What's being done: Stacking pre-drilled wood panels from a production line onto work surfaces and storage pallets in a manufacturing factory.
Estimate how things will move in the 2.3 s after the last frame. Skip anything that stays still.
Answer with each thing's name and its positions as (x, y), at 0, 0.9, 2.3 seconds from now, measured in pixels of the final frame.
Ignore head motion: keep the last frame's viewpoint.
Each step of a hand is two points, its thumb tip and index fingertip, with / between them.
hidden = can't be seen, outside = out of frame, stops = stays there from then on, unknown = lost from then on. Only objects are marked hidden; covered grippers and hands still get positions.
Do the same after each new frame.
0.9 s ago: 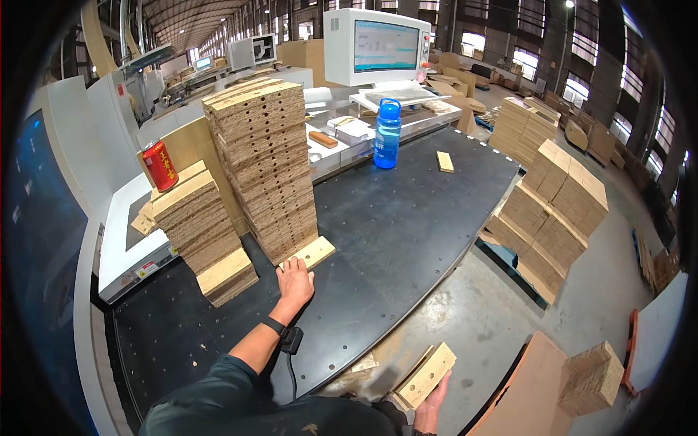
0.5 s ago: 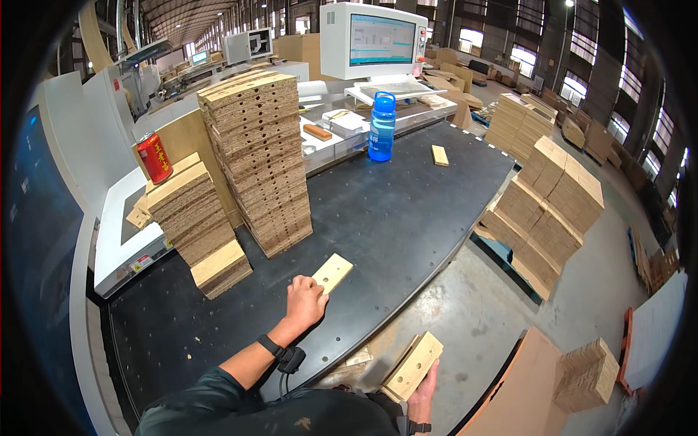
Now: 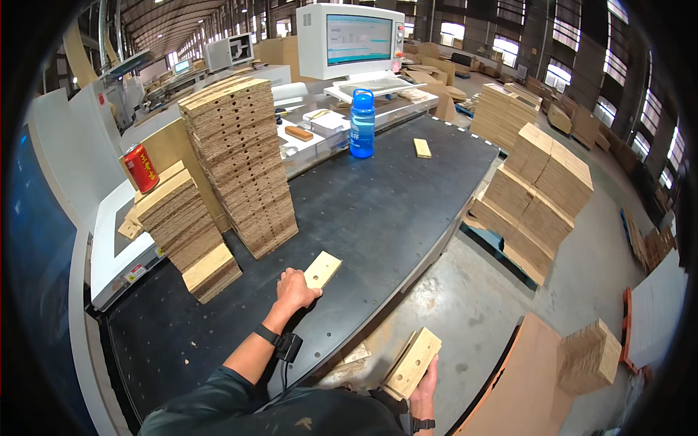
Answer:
small drilled wood panel: (318, 274) (386, 296) (379, 296)
small bundle of drilled wood panels: (411, 364) (430, 359) (447, 346)
left hand: (322, 294)/(304, 281) (384, 305)/(370, 300) (376, 299)/(366, 300)
right hand: (438, 356)/(420, 345) (454, 351)/(437, 341) (466, 333)/(447, 328)

